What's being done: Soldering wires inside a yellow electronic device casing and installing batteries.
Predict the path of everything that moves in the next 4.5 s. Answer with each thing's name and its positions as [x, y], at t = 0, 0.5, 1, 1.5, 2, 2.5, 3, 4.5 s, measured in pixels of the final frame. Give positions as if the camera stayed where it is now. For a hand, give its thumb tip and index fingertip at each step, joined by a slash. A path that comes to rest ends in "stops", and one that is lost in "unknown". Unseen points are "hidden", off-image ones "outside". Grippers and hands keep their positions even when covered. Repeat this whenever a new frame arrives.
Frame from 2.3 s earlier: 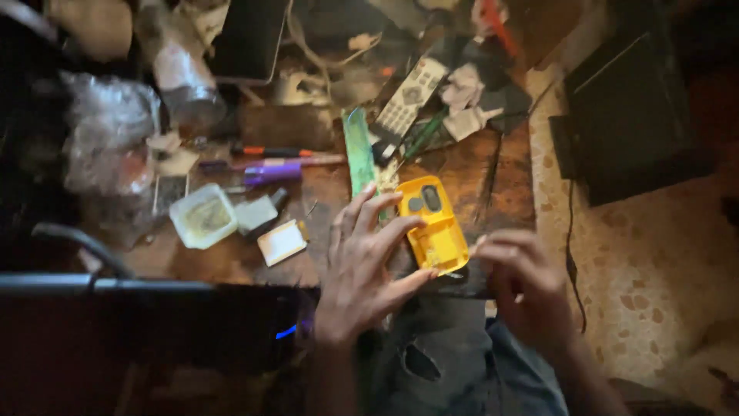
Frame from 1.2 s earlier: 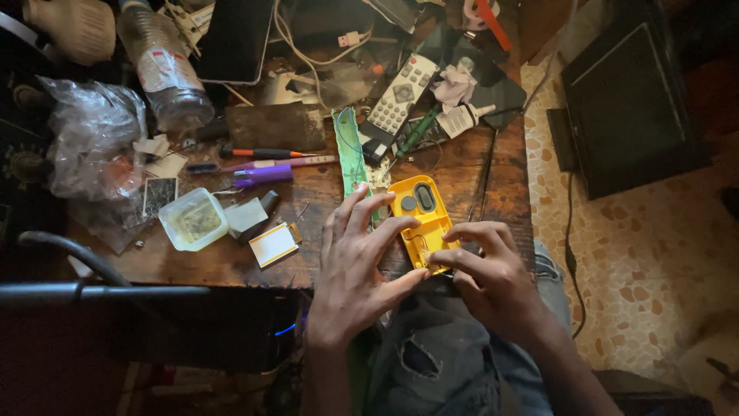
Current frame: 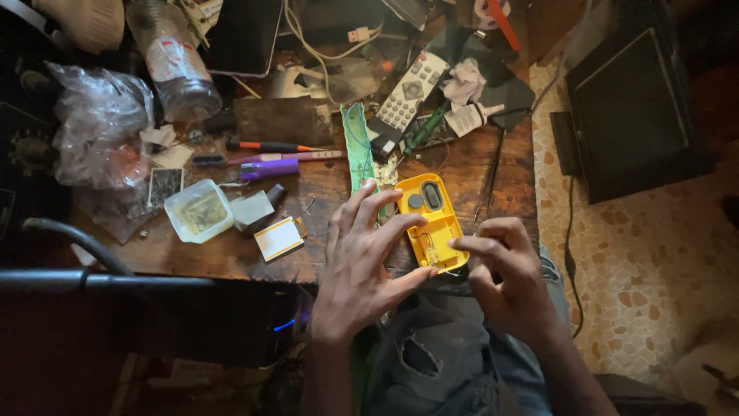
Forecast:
right hand: [483, 263]/[457, 244] [470, 277]/[461, 248] [504, 289]/[476, 242] [506, 282]/[478, 237] [500, 271]/[497, 243] [465, 255]/[448, 245] [437, 248]/[431, 238] [444, 266]/[460, 266]

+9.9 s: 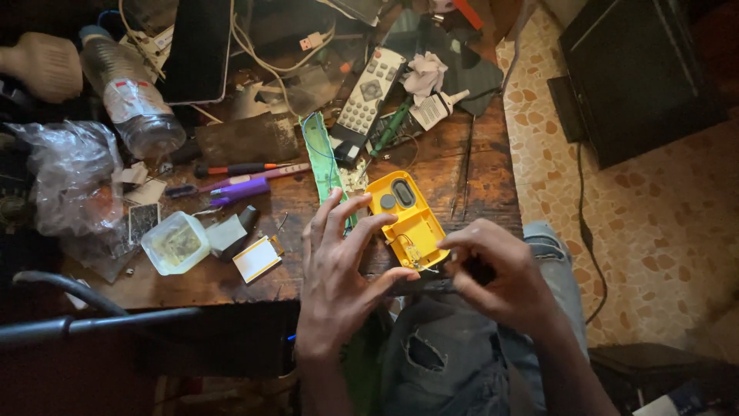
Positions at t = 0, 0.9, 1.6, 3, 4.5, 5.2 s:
small circuit board with thin wires: [413, 255] [418, 255] [419, 260] [427, 264] [436, 266] [437, 265]
left hand: [420, 274]/[393, 217] [421, 273]/[399, 219] [421, 271]/[399, 224] [425, 283]/[399, 227] [452, 262]/[443, 258] [448, 264]/[447, 258]
right hand: [449, 267]/[440, 249] [434, 263]/[437, 259] [428, 259]/[440, 262] [431, 266]/[449, 274] [453, 253]/[460, 265] [459, 262]/[455, 258]

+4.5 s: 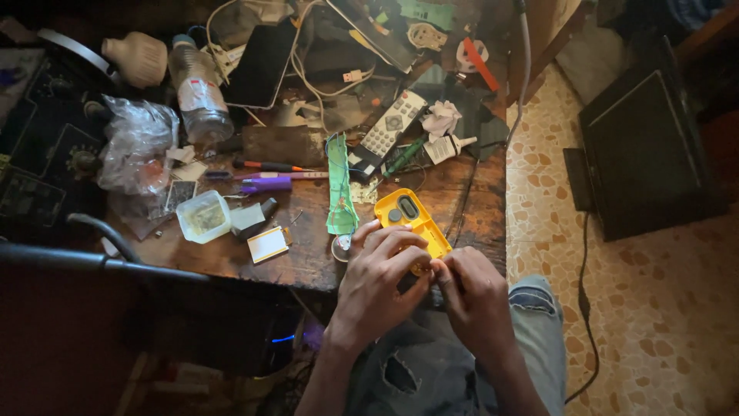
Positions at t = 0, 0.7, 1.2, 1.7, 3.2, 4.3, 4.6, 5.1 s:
right hand: [438, 264]/[442, 277] [442, 275]/[439, 269] stops

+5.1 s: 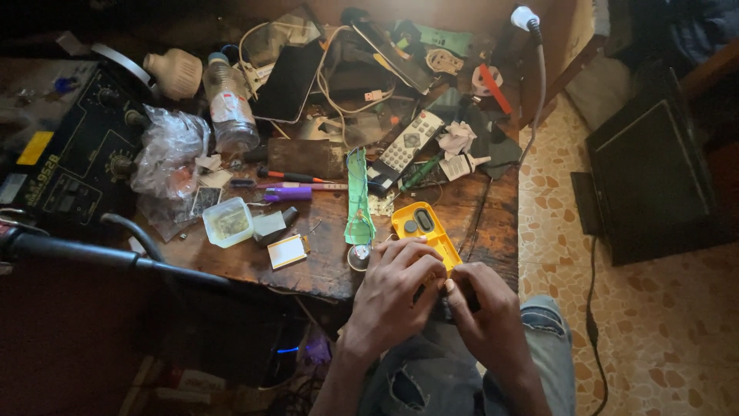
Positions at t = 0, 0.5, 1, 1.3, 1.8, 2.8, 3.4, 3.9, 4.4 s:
right hand: [450, 284]/[451, 286] [453, 281]/[452, 291] [476, 283]/[469, 271] [449, 284]/[452, 272] [457, 277]/[453, 269] [448, 283]/[452, 278] [444, 285]/[449, 282] stops

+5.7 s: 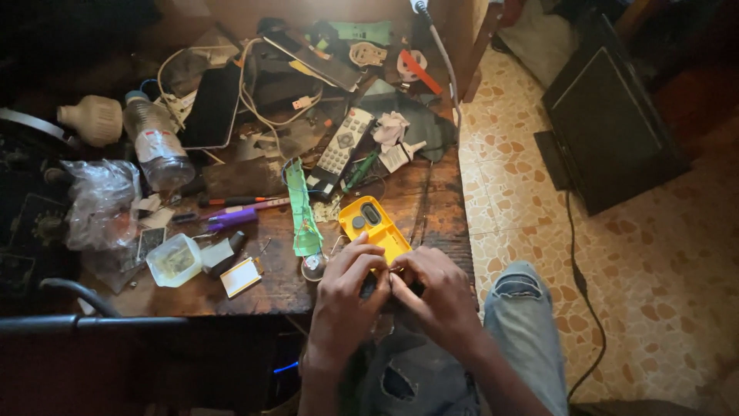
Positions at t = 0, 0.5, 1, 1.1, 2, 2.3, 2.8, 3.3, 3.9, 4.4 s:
yellow plastic device casing: [375, 233] [375, 234] [377, 233] [377, 233] [382, 236] [382, 236] [379, 234] [380, 218] [360, 237] [363, 237]
left hand: [386, 272]/[385, 268] [385, 272]/[388, 268] [386, 270]/[386, 265] [383, 270]/[385, 264] [377, 263]/[377, 262] [377, 266]/[377, 264] [380, 265]/[382, 265] [397, 267]/[383, 250] [359, 270]/[364, 264] [373, 272]/[371, 267]

